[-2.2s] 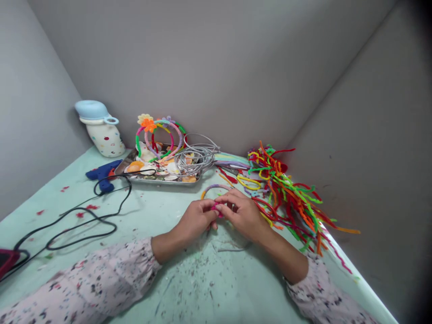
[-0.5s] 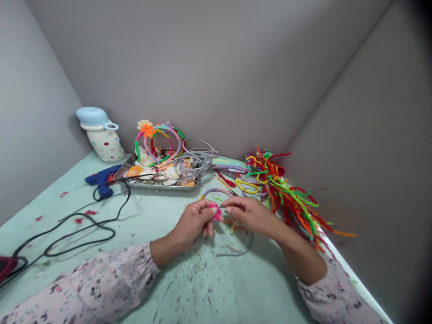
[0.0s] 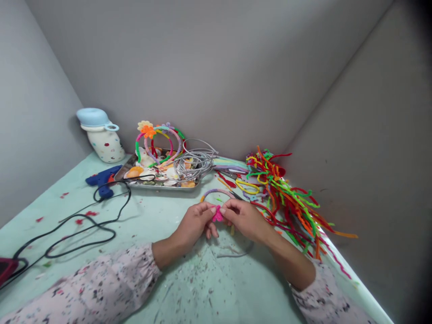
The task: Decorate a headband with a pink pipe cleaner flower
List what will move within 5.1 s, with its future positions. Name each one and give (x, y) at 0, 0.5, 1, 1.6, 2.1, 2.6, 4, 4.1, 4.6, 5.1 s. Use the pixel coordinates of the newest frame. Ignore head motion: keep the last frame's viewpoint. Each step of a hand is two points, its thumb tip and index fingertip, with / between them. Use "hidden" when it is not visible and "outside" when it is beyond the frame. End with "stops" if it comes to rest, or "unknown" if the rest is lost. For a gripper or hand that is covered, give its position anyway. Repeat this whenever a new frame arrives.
pink pipe cleaner flower: (217, 214) (218, 217) (218, 218) (217, 214) (206, 198) (210, 201) (218, 213) (220, 212) (218, 216) (221, 214)
left hand: (221, 208)/(219, 216) (221, 209)/(220, 217) (222, 214)/(219, 219) (220, 209)/(219, 217) (204, 195)/(209, 197) (212, 209)/(214, 200) (222, 219)/(225, 213) (221, 220)/(225, 214) (221, 223)/(227, 215) (223, 223)/(227, 215)
right hand: (222, 210)/(223, 218) (221, 209)/(222, 213) (220, 210)/(220, 216) (222, 211)/(223, 219) (239, 193)/(237, 199) (245, 204)/(240, 208) (225, 208)/(222, 200) (228, 205)/(223, 200) (224, 208)/(221, 204) (227, 209)/(219, 208)

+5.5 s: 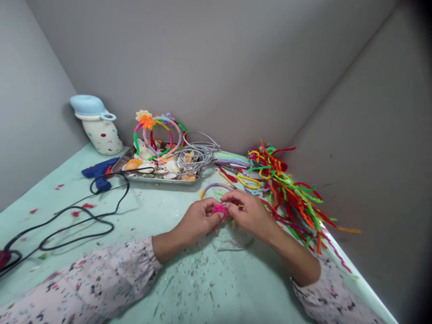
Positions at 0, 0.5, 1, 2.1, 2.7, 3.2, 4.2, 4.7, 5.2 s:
pink pipe cleaner flower: (220, 210) (217, 211) (218, 206) (219, 211) (222, 220) (222, 216) (219, 206) (218, 210) (220, 204)
left hand: (225, 216)/(224, 215) (224, 218)/(224, 217) (226, 212)/(225, 207) (224, 212)/(225, 215) (224, 215)/(223, 222) (223, 211)/(222, 217) (224, 207)/(223, 208) (223, 210)/(222, 212) (224, 208)/(224, 201)
right hand: (226, 205)/(220, 203) (224, 207)/(222, 207) (223, 207)/(223, 205) (224, 206)/(218, 203) (227, 211)/(223, 211) (225, 205)/(223, 210) (228, 201)/(221, 200) (225, 205)/(222, 208) (225, 200)/(224, 202)

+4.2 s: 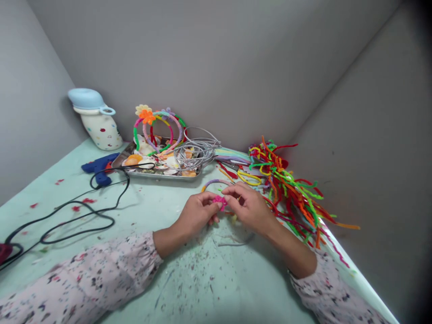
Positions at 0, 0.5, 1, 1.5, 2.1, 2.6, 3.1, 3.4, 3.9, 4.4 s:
left hand: (225, 203)/(224, 204) (223, 206)/(223, 208) (225, 203)/(224, 197) (224, 203)/(224, 199) (220, 202)/(222, 196) (223, 203)/(224, 200) (224, 203)/(224, 201) (222, 206)/(226, 201) (222, 207)/(227, 201) (222, 207)/(225, 198)
right hand: (229, 197)/(221, 196) (226, 201)/(222, 204) (226, 196)/(224, 198) (225, 197)/(225, 196) (228, 198)/(225, 194) (225, 202)/(223, 204) (223, 201)/(219, 196) (221, 202)/(220, 197) (224, 198)/(221, 196) (223, 199)/(220, 193)

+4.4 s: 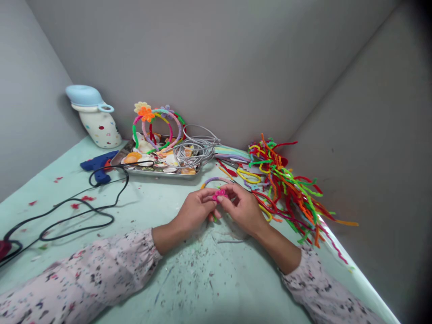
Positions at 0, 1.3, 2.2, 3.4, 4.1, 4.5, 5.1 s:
pink pipe cleaner flower: (220, 195) (216, 195) (215, 197) (215, 193) (211, 188) (211, 184) (207, 181)
small light blue pipe cleaner piece: hidden hidden hidden hidden (236, 198) (223, 203) (227, 199)
small purple pipe cleaner piece: hidden hidden hidden hidden (239, 197) (225, 211) (230, 200)
left hand: (221, 205)/(225, 195) (221, 198)/(221, 194) (221, 198)/(218, 199) (220, 197)/(219, 193) (217, 197)/(215, 187) (218, 197)/(212, 182) (213, 192)/(209, 178)
right hand: (223, 196)/(220, 190) (224, 198)/(222, 198) (223, 201)/(223, 203) (250, 185)/(248, 187) (236, 186)/(236, 192) (229, 199)/(228, 203) (234, 201)/(231, 202)

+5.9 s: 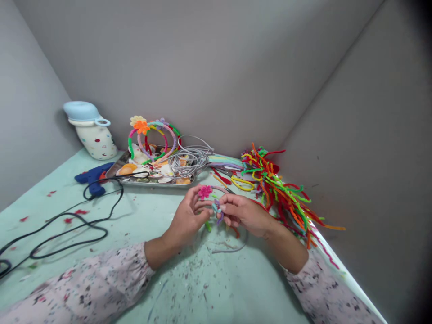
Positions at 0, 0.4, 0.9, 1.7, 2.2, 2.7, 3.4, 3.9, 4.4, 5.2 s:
small light blue pipe cleaner piece: (215, 208) (213, 207) (221, 209) (232, 191) (221, 194) stops
small purple pipe cleaner piece: (220, 215) (228, 203) (231, 204) (244, 188) (227, 196) stops
short orange pipe cleaner piece: hidden hidden hidden hidden hidden hidden (271, 202) (251, 195) (239, 193) (239, 193)
left hand: (216, 209)/(206, 188) (213, 207)/(204, 190) (216, 211)/(208, 192) (210, 204)/(203, 189) (208, 204)/(205, 190) stops
right hand: (220, 207)/(221, 210) (225, 200)/(226, 199) (222, 210)/(221, 213) (238, 191)/(235, 193) (254, 197)/(250, 201) (281, 227)/(277, 231) (282, 202)/(280, 207) (259, 195)/(258, 197) (254, 210)/(255, 217) (257, 204)/(254, 207)

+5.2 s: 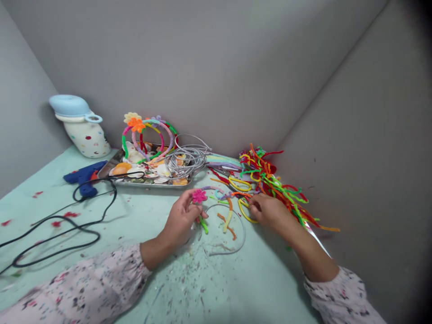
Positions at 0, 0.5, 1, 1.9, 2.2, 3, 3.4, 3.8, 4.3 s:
short orange pipe cleaner piece: (237, 193) (237, 193) (237, 193) (237, 193) (237, 193) (231, 197) (230, 201) (237, 196) (237, 196)
right hand: (254, 205)/(251, 208) (255, 204)/(251, 206) (252, 203)/(250, 207) (250, 202)/(249, 204) (249, 203)/(245, 204) (238, 197)/(237, 201) (232, 199)/(231, 200) (251, 203)/(249, 208) (251, 196)/(250, 198)

